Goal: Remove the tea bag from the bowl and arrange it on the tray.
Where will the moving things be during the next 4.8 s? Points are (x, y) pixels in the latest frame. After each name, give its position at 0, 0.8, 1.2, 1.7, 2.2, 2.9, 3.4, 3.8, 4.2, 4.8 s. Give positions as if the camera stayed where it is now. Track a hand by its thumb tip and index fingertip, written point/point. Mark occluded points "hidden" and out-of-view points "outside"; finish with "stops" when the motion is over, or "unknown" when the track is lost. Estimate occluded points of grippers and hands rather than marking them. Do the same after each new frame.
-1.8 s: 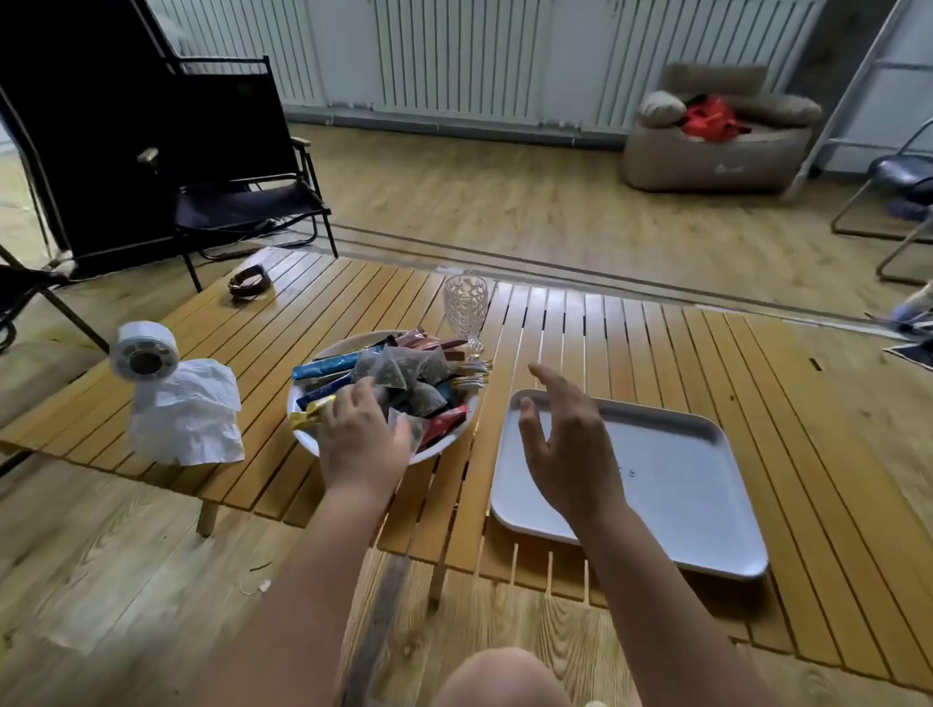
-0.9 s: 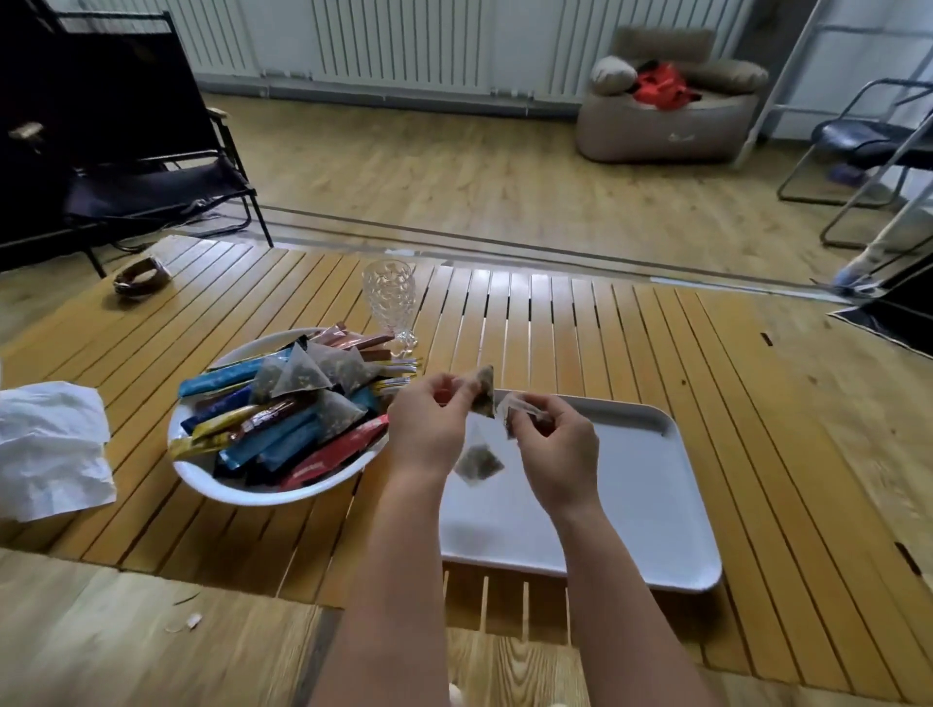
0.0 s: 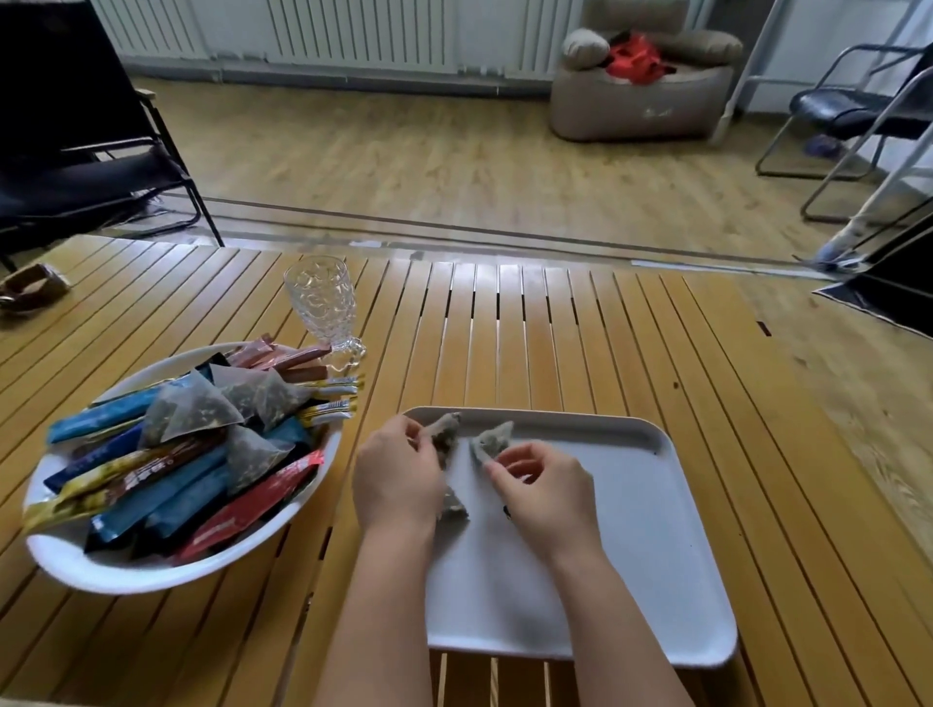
pyramid tea bag: (442, 433) (411, 427) stops
pyramid tea bag: (493, 440) (432, 450) (427, 448) (441, 439) (445, 439) stops
pyramid tea bag: (452, 507) (402, 479) (382, 478) (411, 460) (440, 443) (506, 431) (488, 426) stops
left hand: (425, 428)/(423, 430) (381, 476)/(381, 490) (360, 475)/(360, 488) (404, 437)/(397, 442) (432, 440)/(434, 444) (399, 423)/(398, 385) (284, 418)/(184, 353) (250, 389)/(255, 386) (471, 482)/(486, 475) (448, 454)/(457, 450)
right hand: (487, 459)/(499, 467) (447, 468)/(461, 431) (443, 459)/(461, 427) (446, 455)/(455, 445) (457, 467)/(451, 420) (519, 433)/(521, 439) (507, 445)/(511, 424) (507, 440)/(505, 423) (496, 482)/(509, 469) (526, 447)/(547, 413)

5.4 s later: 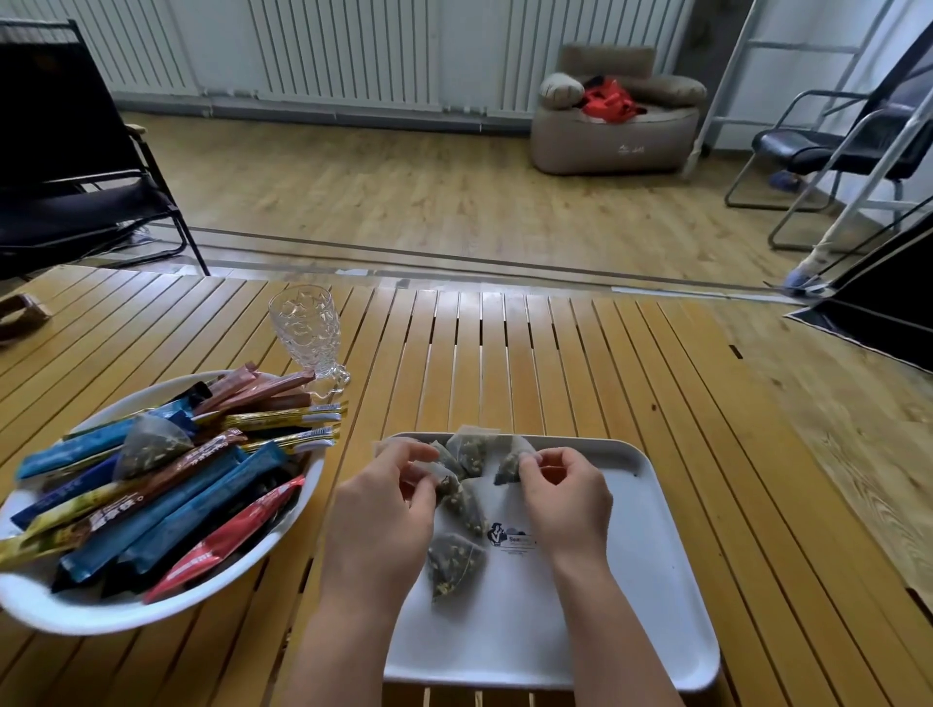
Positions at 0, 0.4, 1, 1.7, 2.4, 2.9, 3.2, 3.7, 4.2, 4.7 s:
pyramid tea bag: (433, 477) (477, 479) (549, 449) (528, 447) stops
pyramid tea bag: (465, 509) (461, 513) (456, 520) (493, 516) (561, 459) stops
pyramid tea bag: (452, 563) (452, 563) (452, 563) (469, 537) (485, 510) (461, 465) (633, 443) (600, 473) (587, 466) (587, 466)
pyramid tea bag: (150, 445) (150, 445) (150, 445) (150, 445) (150, 445) (150, 445) (150, 445) (150, 445) (171, 435) (455, 461)
left hand: (438, 471)/(446, 452) (463, 478)/(472, 429) (436, 495)/(446, 502) (457, 527)/(478, 531) (475, 500)/(498, 480) (465, 463)/(467, 440) (408, 486)/(383, 427) (420, 504)/(433, 474) (195, 450)/(147, 417) (437, 445)/(446, 453)
right hand: (524, 451)/(526, 464) (474, 485)/(473, 478) (569, 448)/(568, 454) (533, 471)/(556, 448) (562, 460)/(567, 446) (560, 467)/(560, 468) (642, 448)/(643, 456) (599, 485)/(613, 446) (620, 467)/(634, 432) (452, 486)/(455, 447)

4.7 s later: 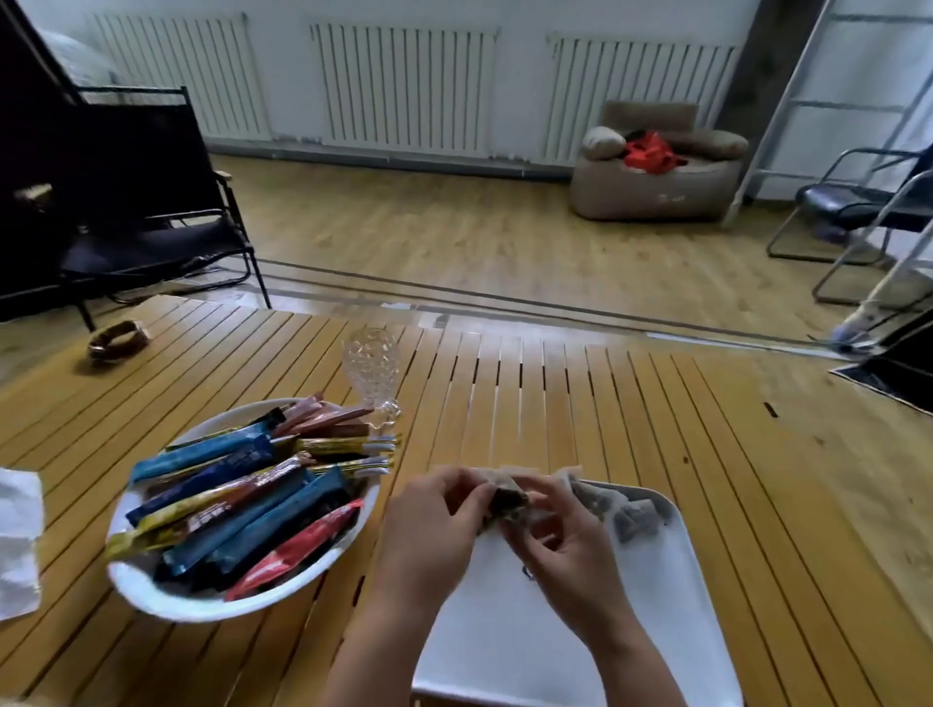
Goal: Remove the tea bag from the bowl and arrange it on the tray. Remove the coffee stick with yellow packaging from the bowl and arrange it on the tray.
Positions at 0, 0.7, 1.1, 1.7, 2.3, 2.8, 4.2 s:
pyramid tea bag: (503, 497) (674, 535) (653, 525) stops
left hand: (490, 482)/(498, 490) (477, 492)/(494, 495) (333, 479)/(345, 477) (349, 458)/(354, 422) (366, 422)/(373, 412) (185, 487)/(184, 461) (97, 516)/(86, 518)
right hand: (501, 520)/(505, 485) (673, 551)/(681, 517) (631, 546)/(641, 495) (435, 549)/(424, 517) (399, 516)/(406, 481) (408, 512)/(400, 504) (403, 496)/(382, 516)

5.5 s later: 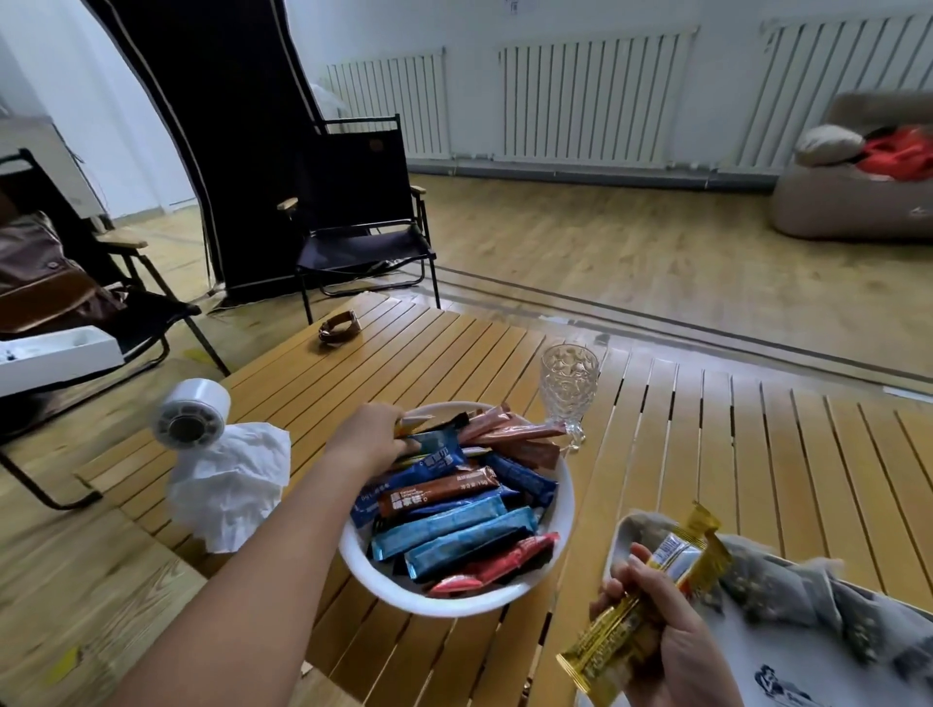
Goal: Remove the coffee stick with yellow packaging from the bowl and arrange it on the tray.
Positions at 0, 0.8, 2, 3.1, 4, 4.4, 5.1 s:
yellow coffee stick: hidden (434, 413) (738, 583) (721, 661) (752, 656) (750, 657) (770, 661)
left hand: (418, 442)/(409, 430) (431, 436)/(428, 434) (742, 626)/(721, 625) (661, 684)/(669, 652) (711, 637)/(716, 594) (713, 653)/(724, 631) (726, 611)/(711, 677)
right hand: (616, 555)/(619, 545) (626, 555)/(629, 548) (746, 593)/(704, 561) outside/(795, 696) outside outside (814, 663)/(826, 654)

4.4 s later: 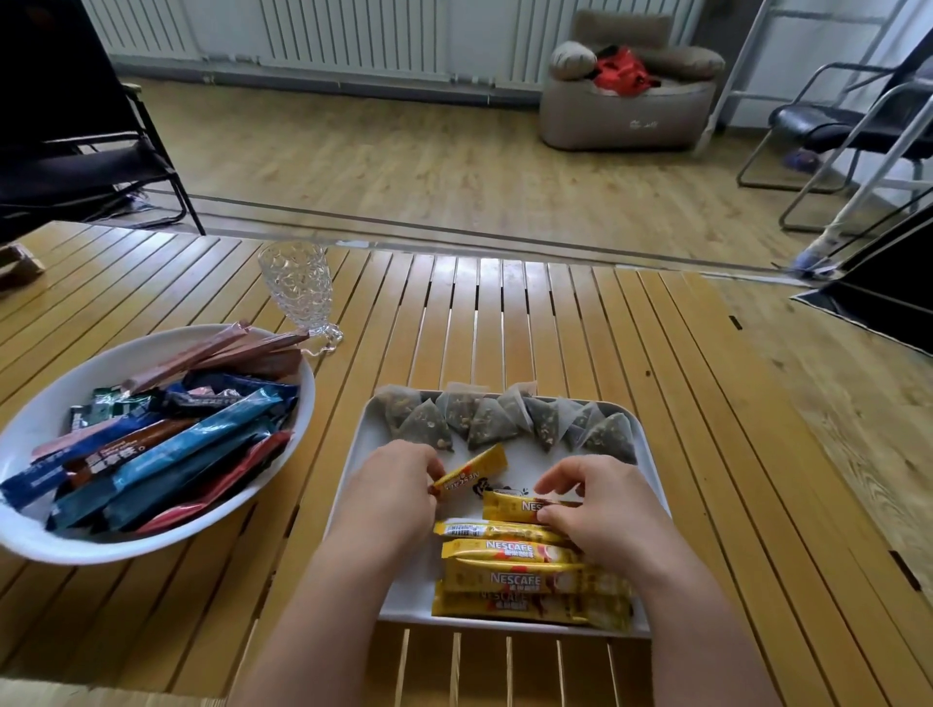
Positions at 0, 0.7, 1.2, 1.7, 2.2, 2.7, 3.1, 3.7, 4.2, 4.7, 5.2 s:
yellow coffee stick: (466, 474) (466, 468) (443, 467) (430, 454) (434, 445) stops
yellow coffee stick: (528, 509) (529, 508) (542, 509) (549, 483) (567, 454) stops
yellow coffee stick: (499, 531) (499, 531) (499, 531) (499, 531) (519, 507) (479, 498) (453, 489) (427, 472) stops
yellow coffee stick: (510, 551) (510, 551) (510, 551) (510, 551) (510, 551) (510, 551) (503, 531) (549, 482) (571, 477) stops
yellow coffee stick: (525, 580) (525, 580) (525, 580) (525, 580) (525, 580) (525, 580) (525, 580) (525, 580) (523, 576) (541, 574) (422, 512)
left hand: (441, 482)/(450, 462) (431, 441)/(424, 499) (469, 481)/(450, 424) (468, 485)/(453, 436) (472, 491)/(471, 459) (423, 481)/(419, 476) (487, 509)/(501, 458) (453, 502)/(445, 438) (507, 600)/(502, 546) (516, 568)/(504, 538) (475, 545)/(493, 508)
right hand: (530, 504)/(531, 484) (503, 459)/(510, 448) (552, 492)/(557, 480) (572, 477)/(570, 467) (557, 500)/(562, 493) (528, 514)/(534, 497) (493, 534)/(499, 518) (569, 475)/(553, 471) (535, 600)/(538, 556) (568, 524)/(575, 510) (536, 497)/(552, 497)

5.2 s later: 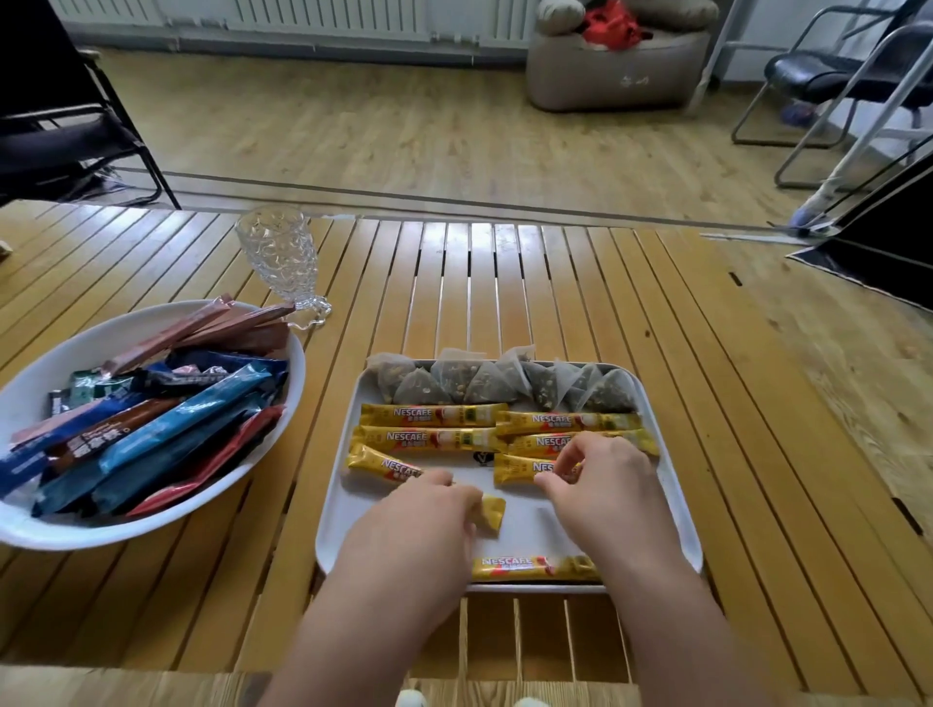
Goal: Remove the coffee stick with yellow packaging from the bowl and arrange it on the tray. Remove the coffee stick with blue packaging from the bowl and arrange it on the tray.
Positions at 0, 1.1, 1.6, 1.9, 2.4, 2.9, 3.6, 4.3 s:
yellow coffee stick: (423, 483) (429, 456) stops
yellow coffee stick: (547, 469) (589, 458) stops
yellow coffee stick: (528, 567) (528, 567) (473, 507) (428, 435) (428, 478) (417, 489) stops
blue coffee stick: hidden hidden hidden hidden hidden hidden (173, 382) (214, 336)
blue coffee stick: (175, 456) (175, 456) (175, 456) (175, 456) (175, 456) hidden hidden (299, 430)
blue coffee stick: (185, 417) (185, 417) (185, 417) (185, 417) (185, 417) (211, 396) (245, 380) (282, 363)
left hand: (478, 512)/(495, 475) (522, 582)/(515, 525) (434, 487)/(442, 480) (383, 427)/(392, 414) (423, 497)/(400, 492) (173, 419)/(174, 385) (139, 411)/(133, 386) (224, 369)/(263, 380)
right hand: (538, 462)/(554, 461) (555, 484)/(568, 478) (509, 509)/(511, 507) (477, 445)/(469, 433) (485, 479)/(471, 487) (420, 494)/(411, 497) (295, 456)/(291, 454) (237, 382)/(222, 376)

